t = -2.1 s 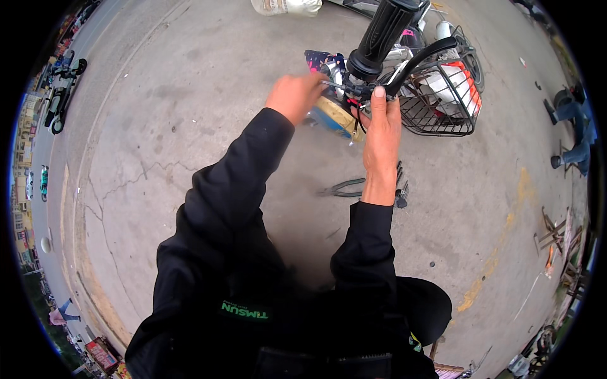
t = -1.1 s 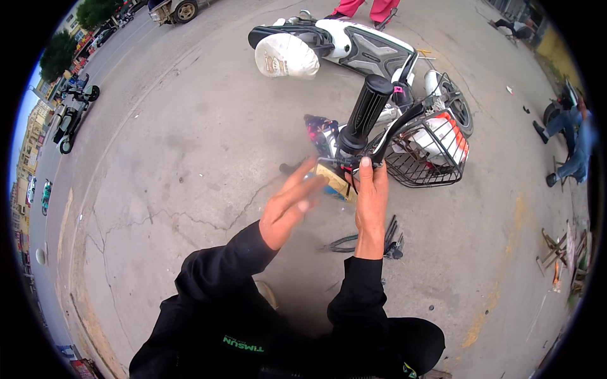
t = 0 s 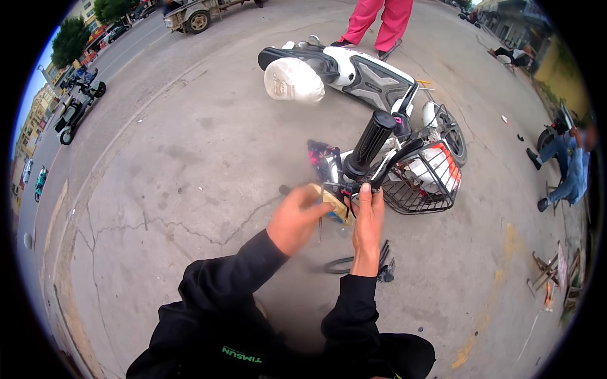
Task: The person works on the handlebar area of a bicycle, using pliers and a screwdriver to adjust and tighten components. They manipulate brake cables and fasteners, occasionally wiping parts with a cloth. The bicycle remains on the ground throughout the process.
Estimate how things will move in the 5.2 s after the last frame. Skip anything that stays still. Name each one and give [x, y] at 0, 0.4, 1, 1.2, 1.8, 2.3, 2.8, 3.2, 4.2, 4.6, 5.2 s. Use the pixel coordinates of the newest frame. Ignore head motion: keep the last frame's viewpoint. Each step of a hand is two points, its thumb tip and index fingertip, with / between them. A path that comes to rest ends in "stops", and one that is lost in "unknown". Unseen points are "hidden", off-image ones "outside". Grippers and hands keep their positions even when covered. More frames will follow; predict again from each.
L-shaped metal hex key: [321, 210] [320, 202] [340, 148] [314, 197] [323, 187] [324, 178] [330, 149] [330, 180] [330, 181] [309, 165] [323, 186]
left hand: [315, 209]/[330, 199] [316, 213]/[321, 193] [320, 176]/[336, 163] [322, 198]/[331, 183] [317, 203]/[323, 189] [321, 184]/[316, 180] [329, 170]/[329, 152] [323, 182]/[328, 172] [325, 194]/[325, 184] [311, 168]/[313, 165] [319, 154]/[328, 162]
right hand: [367, 184]/[361, 180] [367, 185]/[361, 179] [367, 183]/[361, 178] [369, 180]/[362, 177] [368, 182]/[359, 176] [367, 181]/[359, 177] [368, 181]/[360, 175] [366, 181]/[358, 176] [373, 182]/[369, 174] [379, 183]/[372, 174] [416, 203]/[400, 190]

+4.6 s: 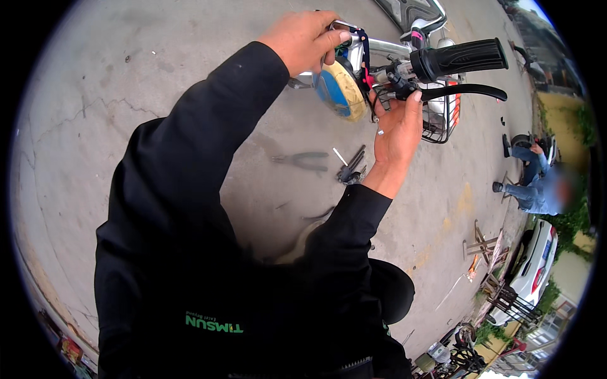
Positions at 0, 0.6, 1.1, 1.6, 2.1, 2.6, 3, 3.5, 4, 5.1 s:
L-shaped metal hex key: [340, 34] [351, 65] [336, 40] [340, 38] [335, 38] [342, 37] [337, 40] [344, 39] [337, 41] [337, 47]
left hand: [345, 38]/[342, 36] [365, 27]/[367, 40] [312, 14]/[324, 28] [323, 23]/[328, 32] [318, 20]/[321, 31] [326, 18]/[326, 31] [312, 26]/[313, 25] [319, 31]/[304, 33] [298, 40]/[309, 33] [300, 31]/[325, 31]
right hand: [421, 92]/[406, 77] [450, 133]/[432, 110] [369, 48]/[336, 39] [372, 42]/[348, 40] [365, 42]/[342, 39] [376, 44]/[350, 39] [366, 44]/[339, 40] [364, 43]/[341, 35] [360, 46]/[335, 38] [367, 48]/[344, 41]

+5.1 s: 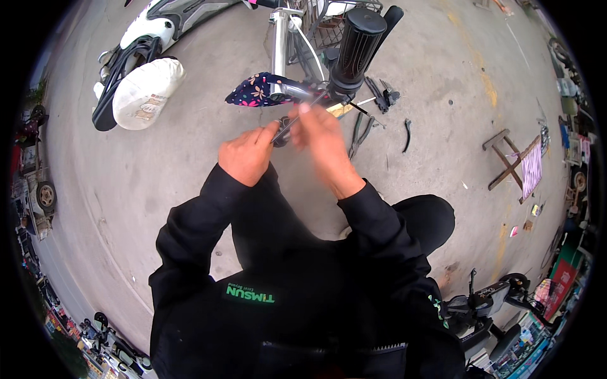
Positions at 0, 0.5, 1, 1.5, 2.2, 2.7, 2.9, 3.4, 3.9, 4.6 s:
L-shaped metal hex key: [294, 120] [293, 111] [271, 119] [257, 123] [251, 122] [294, 123] [305, 121] [303, 127] [307, 121] [306, 117]
white cigarette: [366, 101] [366, 101] [360, 105] [396, 93] [528, 179] hidden hidden hidden hidden hidden
left hand: [267, 142]/[272, 122] [257, 124]/[276, 133] [246, 135]/[263, 145] [248, 150]/[251, 147] [251, 143]/[244, 149] [282, 143]/[288, 124] [292, 148]/[296, 124] [285, 145]/[295, 131] [307, 130]/[287, 123] [286, 107]/[272, 109]
right hand: [304, 102]/[291, 117] [296, 105]/[282, 119] [367, 100]/[367, 98] [394, 105]/[399, 106] [524, 174]/[528, 179] [391, 185]/[392, 174] [337, 187]/[345, 169] [306, 138]/[321, 121] [305, 140]/[313, 123] [323, 111]/[307, 109]

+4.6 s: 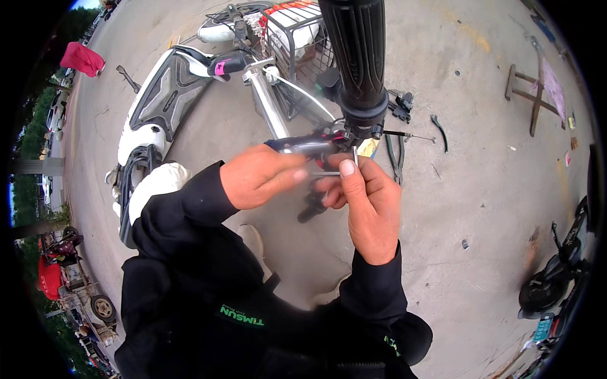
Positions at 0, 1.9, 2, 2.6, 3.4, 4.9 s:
L-shaped metal hex key: [332, 173] [310, 143] [304, 144] [318, 123] [342, 114] [392, 177]
left hand: [304, 173]/[289, 181] [285, 139]/[297, 138] [282, 138]/[294, 136] [318, 120]/[310, 100] [339, 114]/[334, 120] [372, 184]/[375, 154]
right hand: [349, 159]/[329, 163] [343, 133]/[323, 145] [343, 133]/[320, 143] [454, 170]/[428, 161] [358, 147]/[316, 139] [368, 164]/[333, 160]

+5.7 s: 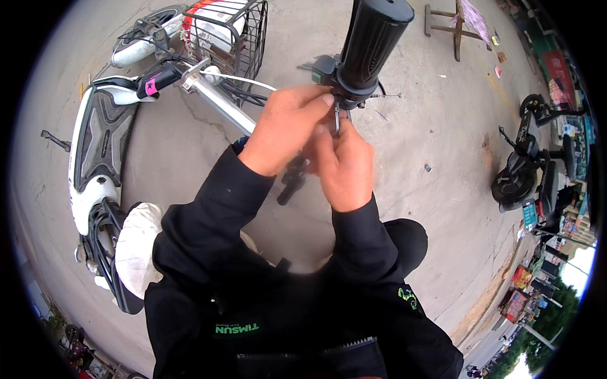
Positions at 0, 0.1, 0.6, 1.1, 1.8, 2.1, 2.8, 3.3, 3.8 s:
L-shaped metal hex key: [337, 121] [336, 120] [294, 171] [354, 148] [341, 150] [336, 143] [330, 152] [326, 161] [324, 151]
left hand: [330, 96]/[338, 100] [331, 96]/[338, 97] [319, 96]/[323, 91] [333, 118]/[339, 94] [339, 121]/[341, 94] [347, 123]/[345, 92] [342, 120]/[347, 95] [339, 114]/[346, 92] [341, 112]/[342, 90]
right hand: [320, 130]/[325, 129] [322, 135]/[327, 135] [315, 166]/[320, 164] [363, 173]/[364, 156] [354, 171]/[332, 157] [322, 179]/[331, 157] [317, 191]/[323, 165] [351, 174]/[311, 167] [297, 183]/[314, 172]

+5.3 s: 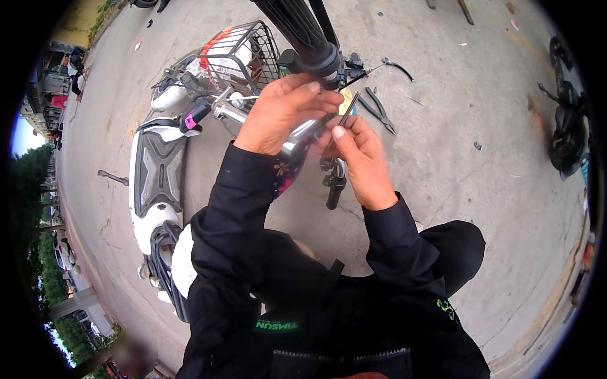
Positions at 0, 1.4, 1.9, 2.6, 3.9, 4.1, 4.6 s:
L-shaped metal hex key: [347, 114] [402, 111] [378, 83] [423, 66] [357, 93] stops
left hand: [317, 85]/[328, 80] [325, 73]/[329, 86] [290, 86]/[299, 83] [304, 86]/[308, 82] [322, 86]/[330, 77] stops
right hand: [330, 128]/[329, 130] [394, 112]/[397, 113] [372, 89]/[379, 91] [407, 67]/[408, 70] [343, 100]/[352, 94] stops

